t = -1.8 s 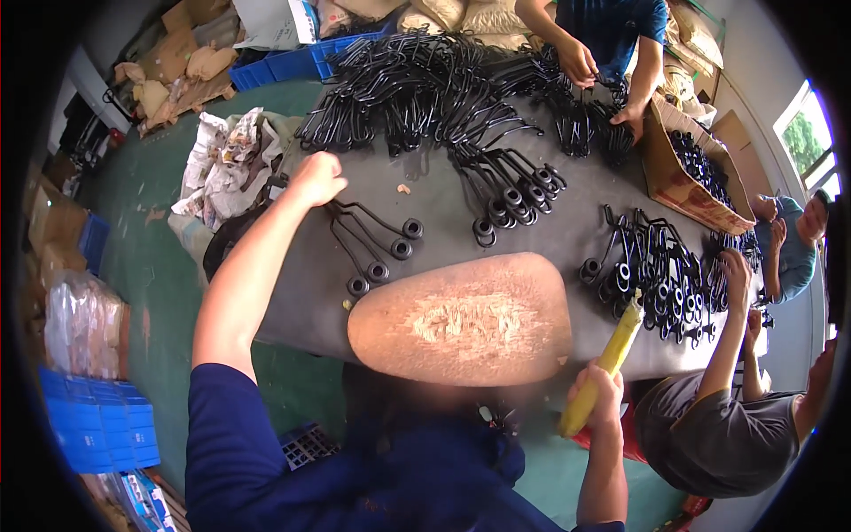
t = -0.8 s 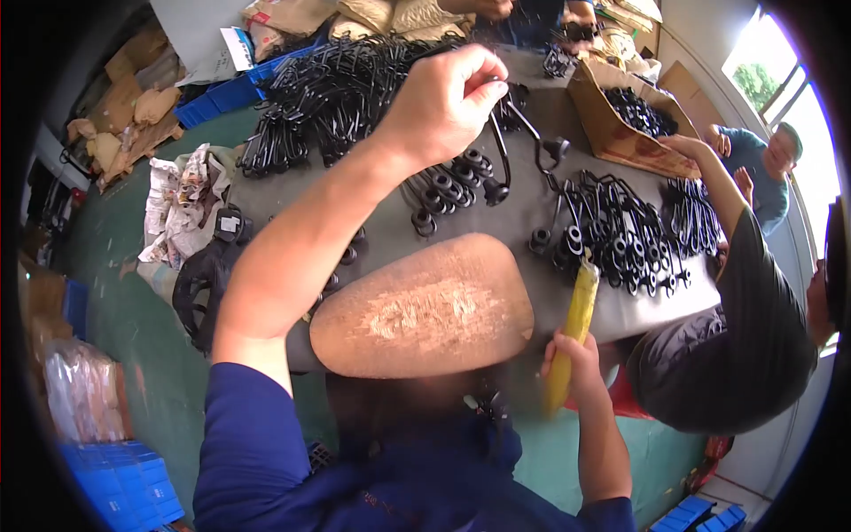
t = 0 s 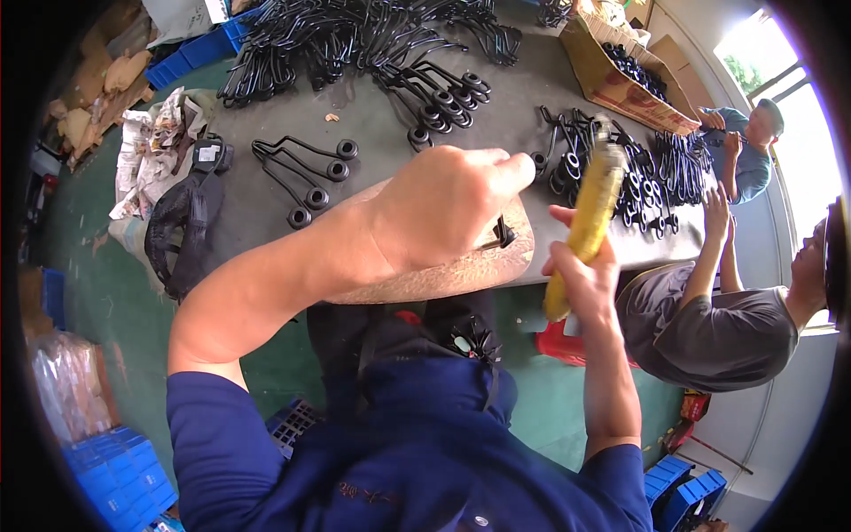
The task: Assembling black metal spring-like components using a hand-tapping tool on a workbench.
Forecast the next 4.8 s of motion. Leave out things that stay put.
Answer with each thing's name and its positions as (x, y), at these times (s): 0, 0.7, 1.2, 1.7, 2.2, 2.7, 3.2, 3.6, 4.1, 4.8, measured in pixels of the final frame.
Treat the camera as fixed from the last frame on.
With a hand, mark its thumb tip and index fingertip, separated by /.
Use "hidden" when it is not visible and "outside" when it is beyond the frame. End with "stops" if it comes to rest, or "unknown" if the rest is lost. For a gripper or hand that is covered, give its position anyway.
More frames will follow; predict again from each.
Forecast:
hammer with yellow wrapped handle: (588, 223) (514, 240) (515, 247) (573, 301) (601, 374) (567, 305) (574, 258) (575, 258) (576, 255) (680, 279)
black wire spring with two bushings: (501, 231) hidden hidden (504, 239) (484, 226) (472, 200) (304, 165) (306, 171) hidden hidden
black wire spring with two bushings: hidden hidden hidden hidden hidden hidden hidden hidden (440, 93) (438, 211)
left hand: (511, 195)/(511, 188) (511, 232)/(520, 200) (509, 217)/(517, 199) (509, 219)/(510, 197) (516, 170)/(516, 166) (485, 138)/(479, 129) (261, 117)/(261, 121) (272, 119)/(268, 119) (430, 62)/(398, 48) (462, 171)/(460, 180)
right hand: (557, 247)/(560, 214) (492, 253)/(504, 236) (490, 264)/(499, 245) (542, 300)/(548, 283) (493, 364)/(504, 338) (511, 341)/(523, 314) (561, 255)/(566, 251) (562, 259)/(564, 256) (560, 256)/(562, 254) (623, 294)/(630, 257)

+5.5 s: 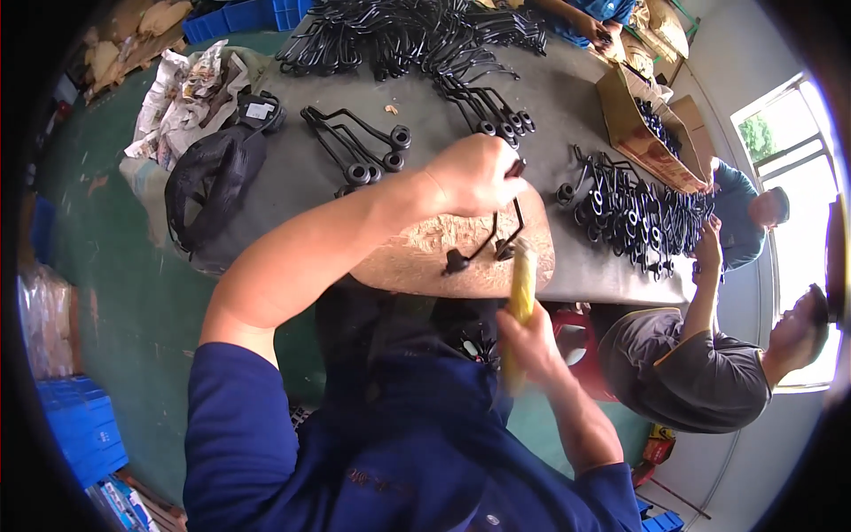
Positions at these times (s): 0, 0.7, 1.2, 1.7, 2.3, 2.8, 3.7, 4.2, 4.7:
hammer with yellow wrapped handle: (519, 309) (576, 329) (544, 319) (573, 285) (566, 291) (558, 296) (657, 288) (644, 341) (560, 290)
black wire spring with two bushings: (497, 226) (496, 229) (466, 167) (327, 155) hidden hidden hidden hidden hidden
black wire spring with two bushings: hidden hidden hidden hidden (477, 116) (461, 115) (496, 217) (501, 233) (451, 144)
left hand: (523, 184)/(503, 184) (515, 188)/(488, 187) (475, 111)/(465, 118) (306, 103)/(304, 117) (451, 90)/(441, 94) (439, 84)/(432, 82) (522, 178)/(516, 174) (531, 186)/(522, 181) (446, 67)/(443, 76)
right hand: (499, 315)/(508, 312) (513, 361)/(523, 346) (522, 337)/(527, 324) (565, 284)/(565, 278) (584, 275)/(556, 275) (571, 309)/(543, 302) (616, 312)/(617, 284) (580, 351)/(584, 322) (542, 314)/(546, 310)

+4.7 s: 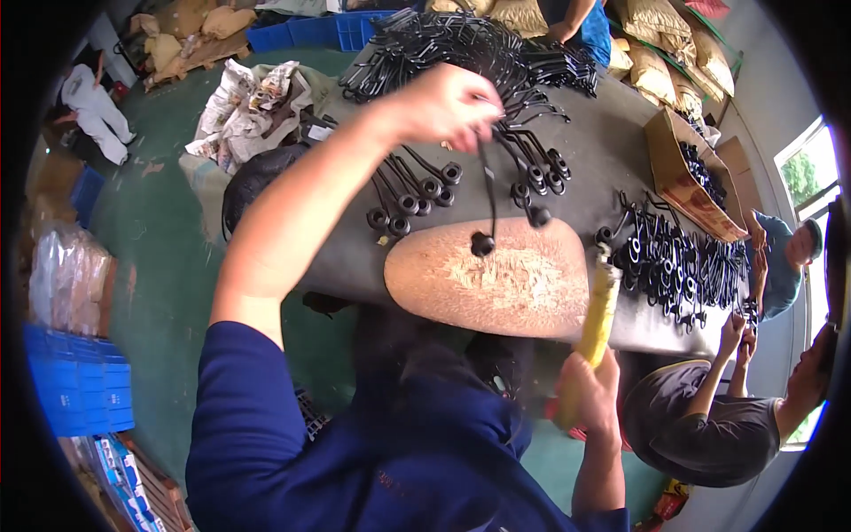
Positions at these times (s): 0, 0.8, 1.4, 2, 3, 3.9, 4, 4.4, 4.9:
hammer with yellow wrapped handle: (590, 335) (608, 321) (616, 328) (587, 343) (611, 325) (616, 326) (620, 327) (549, 345) (495, 369)
black wire spring with two bushings: hidden (522, 157) (563, 245) (541, 269) (395, 169) hidden hidden hidden hidden
black wire spring with two bushings: hidden hidden hidden hidden hidden (558, 181) (554, 212) (525, 280) (518, 273)
left hand: (502, 113)/(499, 121) (508, 125)/(492, 133) (585, 221)/(585, 219) (572, 234)/(558, 232) (358, 125)/(351, 135) (576, 158)/(577, 150) (580, 189)/(580, 185) (548, 256)/(551, 248) (537, 228)/(521, 229)
right hand: (570, 356)/(575, 353) (584, 341)/(587, 341) (589, 340)/(591, 339) (555, 369)/(561, 359) (595, 334)/(594, 339) (588, 336)/(589, 338) (591, 337)/(593, 337) (527, 370)/(541, 362) (484, 384)/(499, 373)

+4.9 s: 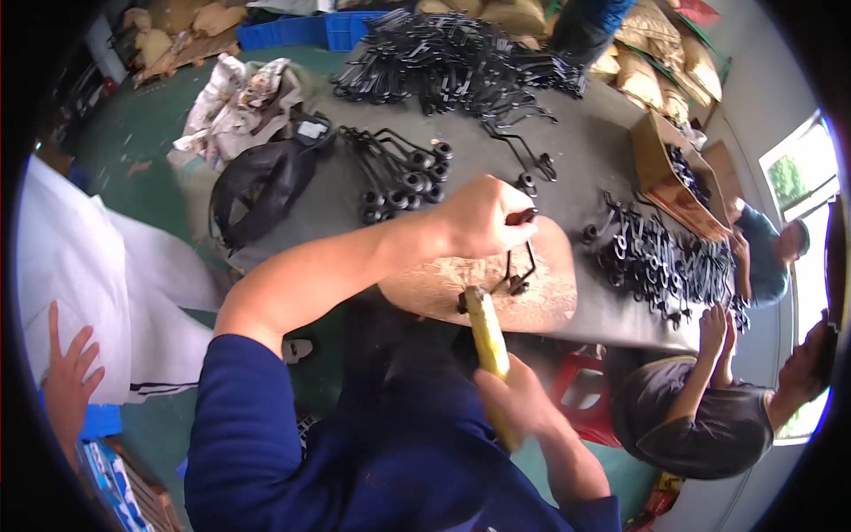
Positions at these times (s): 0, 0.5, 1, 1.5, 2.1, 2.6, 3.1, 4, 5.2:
hammer with yellow wrapped handle: (492, 356) (596, 309) (597, 297) (598, 307) (606, 250) (606, 250) (606, 250) (599, 294) (505, 323)
black wire spring with two bushings: (512, 262) (384, 155) hidden hidden hidden hidden hidden hidden hidden
black wire spring with two bushings: (521, 156) (521, 156) (523, 154) (556, 190) (528, 231) (531, 236) (540, 247) (543, 244) (542, 240)
small black rubber bushing: (545, 162) (545, 162) (545, 162) (545, 162) (545, 162) (549, 237) (537, 266) (551, 261) (539, 263)
left hand: (530, 218)/(515, 219) (362, 104)/(357, 109) (497, 130)/(492, 133) (543, 174)/(559, 170) (535, 208)/(539, 213) (542, 214)/(541, 218) (553, 226)/(554, 231) (554, 224)/(552, 220) (558, 203)/(544, 201)
right hand: (480, 373)/(494, 362) (576, 320)/(578, 322) (569, 322)/(571, 320) (568, 317)/(570, 321) (570, 201)/(563, 174) (538, 246)/(543, 220) (526, 283)/(534, 257) (596, 313)/(601, 309) (495, 374)/(505, 366)

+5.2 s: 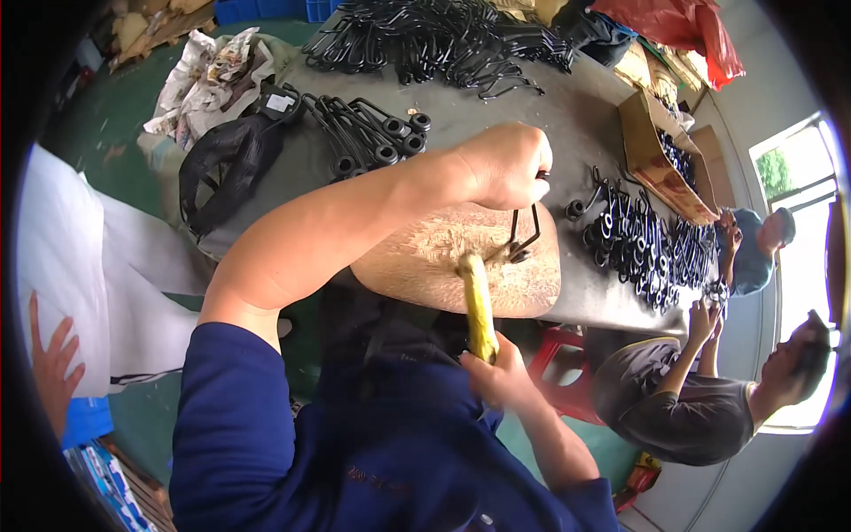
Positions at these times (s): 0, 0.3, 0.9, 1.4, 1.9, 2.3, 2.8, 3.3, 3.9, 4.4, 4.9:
hammer with yellow wrapped handle: (480, 317) (554, 316) (591, 307) (588, 304) (586, 308) (582, 309) (645, 325) (627, 388) (553, 277) (546, 256) (546, 256)
black wire spring with two bushings: (521, 229) (493, 181) hidden hidden hidden hidden hidden hidden hidden hidden hidden
small black rubber bushing: (517, 253) (527, 212) hidden hidden hidden hidden hidden hidden hidden hidden hidden
black wire spring with two bushings: hidden hidden hidden (581, 216) (599, 211) (559, 200) (521, 244) (520, 247) (423, 128) hidden hidden
bunch of black springs with seated bushings: hidden hidden (371, 148) (371, 148) (371, 148) (371, 148) (371, 148) (371, 148) (371, 148) (366, 148) (393, 147)
left hand: (540, 188)/(524, 186) (483, 104)/(476, 113) (359, 75)/(349, 56) (589, 190)/(578, 184) (627, 177)/(614, 154) (544, 146)/(541, 153) (531, 212)/(535, 198) (542, 211)/(535, 207) (392, 47)/(393, 55) (327, 95)/(302, 105) (351, 118)/(364, 125)
right hand: (471, 367)/(481, 357) (521, 357)/(531, 337) (567, 334)/(579, 336) (559, 333)/(570, 338) (559, 332)/(572, 336) (553, 333)/(561, 334) (587, 363)/(594, 339) (523, 384)/(540, 360) (551, 318)/(569, 307) (459, 140)/(461, 119) (452, 106)/(438, 98)

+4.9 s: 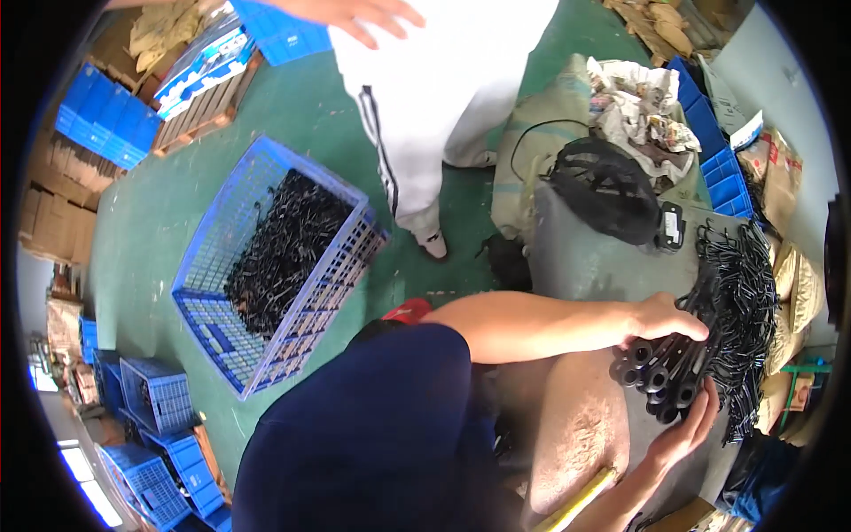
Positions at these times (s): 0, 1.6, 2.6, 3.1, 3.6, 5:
hammer with yellow wrapped handle: (577, 503) (593, 487) (527, 489) (527, 492) (526, 494) (529, 502)
bunch of black springs with loose bushings: hidden hidden (572, 526) outside (650, 500) (671, 456)
left hand: (698, 335)/(686, 335) (338, 264)/(332, 264) outside/(621, 520) outside (709, 488)/(707, 484) (736, 436)/(736, 438)
right hand: (703, 395)/(705, 376) (583, 501)/(603, 499) (515, 510)/(516, 487) (520, 513)/(515, 491) (519, 511)/(514, 489) (525, 507)/(517, 498)

